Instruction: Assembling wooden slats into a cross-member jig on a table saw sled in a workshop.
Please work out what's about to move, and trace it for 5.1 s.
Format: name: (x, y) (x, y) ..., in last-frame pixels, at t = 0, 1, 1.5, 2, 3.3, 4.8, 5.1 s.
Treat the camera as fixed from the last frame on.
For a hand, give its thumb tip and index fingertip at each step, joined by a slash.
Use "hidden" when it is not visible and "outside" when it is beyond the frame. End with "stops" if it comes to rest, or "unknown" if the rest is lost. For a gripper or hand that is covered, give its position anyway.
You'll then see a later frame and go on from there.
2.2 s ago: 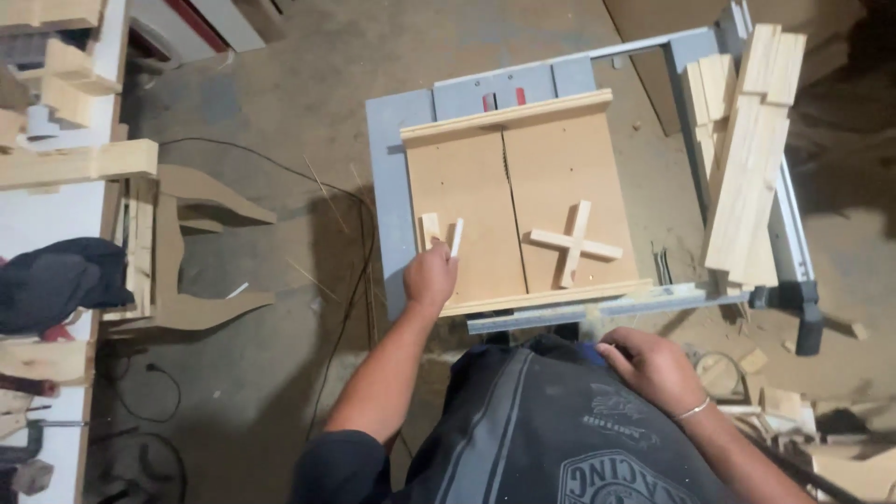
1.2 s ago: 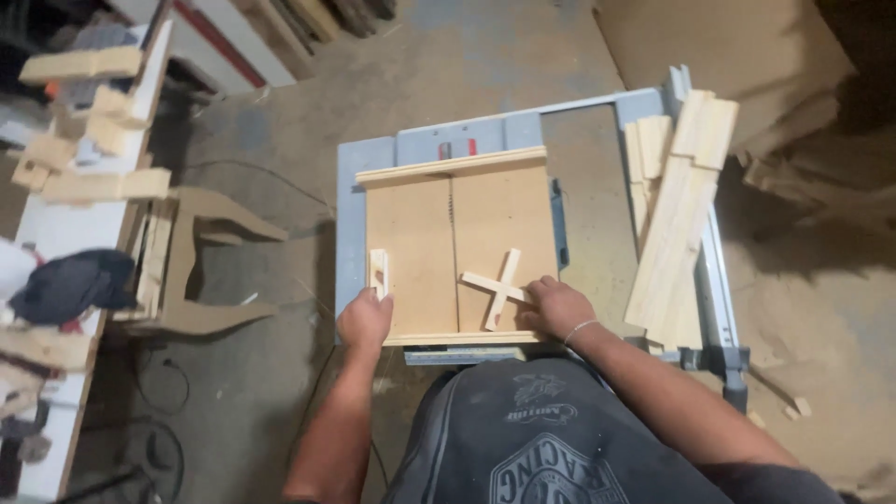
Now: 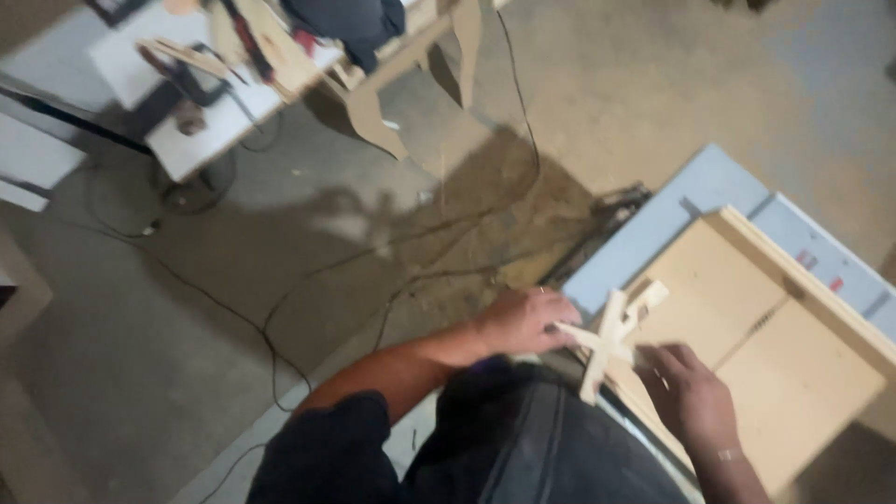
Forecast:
wooden cross assembly: (605, 344) (402, 22) hidden hidden outside stops
long notched pine board: outside outside outside outside (735, 449) (744, 426) (754, 432)
left hand: (575, 338)/(576, 322) (395, 48)/(383, 48) unknown

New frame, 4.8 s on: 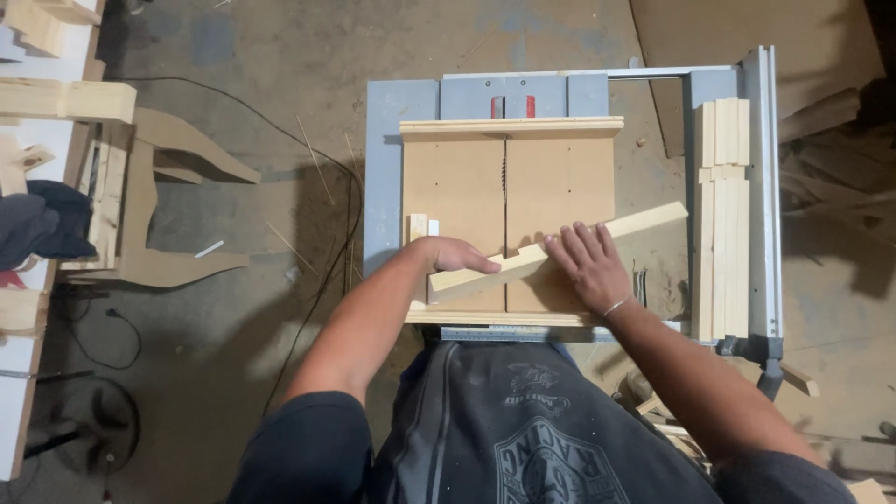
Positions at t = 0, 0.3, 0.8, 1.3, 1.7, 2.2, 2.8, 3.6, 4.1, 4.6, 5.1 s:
long notched pine board: (557, 252) (564, 251) (576, 264) (556, 287) (552, 289) (548, 290) (550, 278) (552, 287) (552, 220) stops
thin white spacer strip: (434, 241) (434, 241) (435, 270) (421, 277) (428, 182) stops
MDF crosscut sled: (507, 218) (507, 218) (507, 218) (507, 218) (507, 218) (507, 218) (507, 218) (513, 217) (512, 159) stops
left hand: (499, 269)/(490, 270) (520, 254)/(500, 270) (446, 253)/(438, 254) (434, 247)/(430, 254) (436, 240)/(432, 235) (426, 223)/(429, 233) (487, 320)/(481, 256) (458, 306)/(471, 257) (465, 236)/(471, 184) (469, 247)/(474, 182) (470, 252)/(473, 182)
right hand: (566, 268)/(548, 240) (572, 264)/(556, 232) (571, 295)/(553, 239) (534, 302)/(518, 263) (587, 269)/(599, 244) (665, 260)/(671, 264) (653, 252)/(669, 256) (562, 339)/(573, 278) (572, 257)/(553, 198) (574, 254)/(556, 190) (577, 240)/(554, 188)

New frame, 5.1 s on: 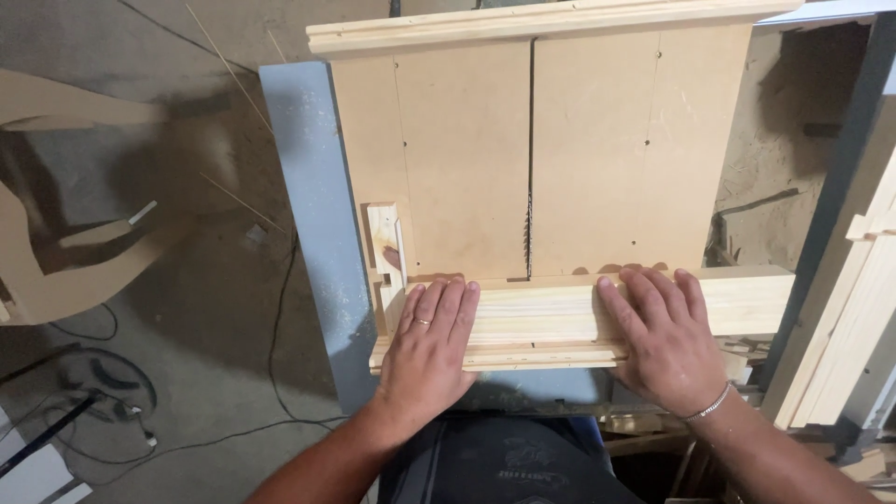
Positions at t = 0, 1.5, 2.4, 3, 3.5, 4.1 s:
left hand: (475, 371)/(474, 289) (456, 351)/(467, 291) (471, 363)/(471, 292) (477, 351)/(474, 290) stops
right hand: (630, 347)/(604, 281) (609, 361)/(600, 288) (594, 364)/(603, 286) (607, 349)/(598, 282) stops

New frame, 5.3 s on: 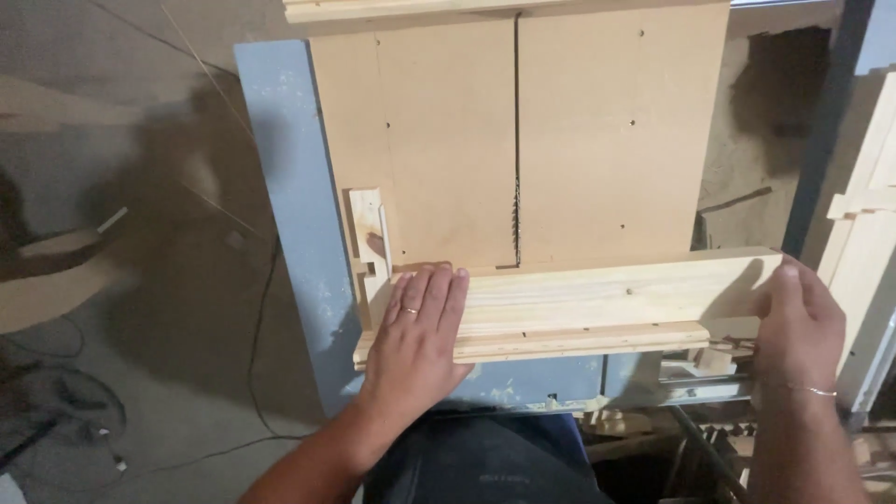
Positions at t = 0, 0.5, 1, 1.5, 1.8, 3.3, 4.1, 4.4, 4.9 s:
long notched pine board: (588, 297) (587, 305) (585, 305) (584, 303) (583, 301) (580, 303) (578, 251) (583, 205) (331, 303)
left hand: (469, 362)/(464, 277) (466, 359)/(463, 276) (463, 357)/(462, 275) (466, 358)/(463, 275) (467, 356)/(464, 274) (469, 359)/(461, 275) (470, 350)/(465, 290) (486, 326)/(482, 273) (298, 491)/(223, 461)
right hand: (789, 277)/(760, 267) (798, 238)/(755, 256) (797, 236)/(766, 290) (797, 235)/(775, 285) (796, 236)/(758, 268) (755, 257)/(794, 233) unknown

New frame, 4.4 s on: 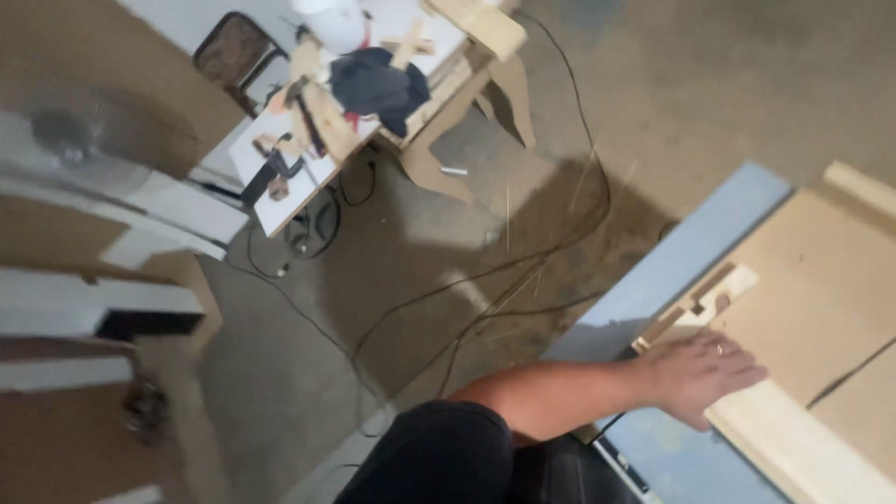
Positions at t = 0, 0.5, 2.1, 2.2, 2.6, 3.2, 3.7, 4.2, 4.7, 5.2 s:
wooden cross assembly: (407, 45) hidden (393, 34) (396, 16) (559, 109) (879, 336) (826, 379) (817, 381) (809, 390) (850, 388)
long notched pine board: (819, 455) (596, 301) outside stops
left hand: (708, 411)/(762, 370) (504, 353)/(506, 292) (388, 55)/(380, 56) (393, 40)/(389, 44) (558, 139)/(562, 128) (828, 374)/(825, 365) (779, 372)/(784, 366) (775, 360)/(788, 373) (768, 374)/(770, 373) (798, 377)/(803, 370)
right hand: (827, 355)/(836, 337) (744, 403)/(746, 397) unknown

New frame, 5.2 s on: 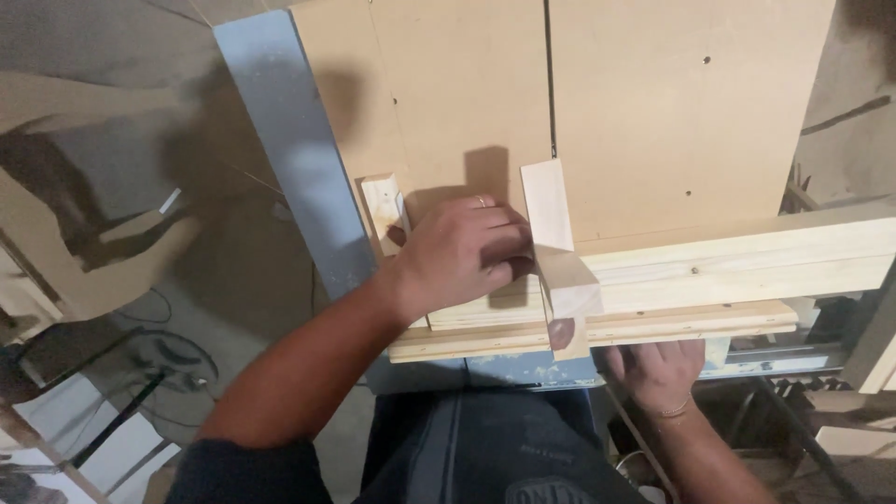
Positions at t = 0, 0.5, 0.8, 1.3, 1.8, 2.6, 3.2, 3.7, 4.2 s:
wooden cross assembly: (560, 262) (576, 212) (565, 204) (568, 202) (567, 211) (548, 207) (548, 209) (537, 208) (556, 222)
left hand: (525, 258)/(523, 245) (547, 247)/(520, 241) (541, 243)/(532, 232) (536, 245)/(529, 239) (542, 250)/(513, 248) (536, 240)/(517, 230) (533, 236)/(523, 224) (525, 235)/(519, 224) (531, 239)/(536, 224)
right hand: (611, 332)/(628, 336) (603, 331)/(622, 312) (603, 336)/(630, 328) (606, 335)/(631, 332) (608, 341)/(633, 324) (610, 330)/(627, 340) (609, 329)/(626, 340) (609, 331)/(628, 339) (601, 342)/(621, 316)

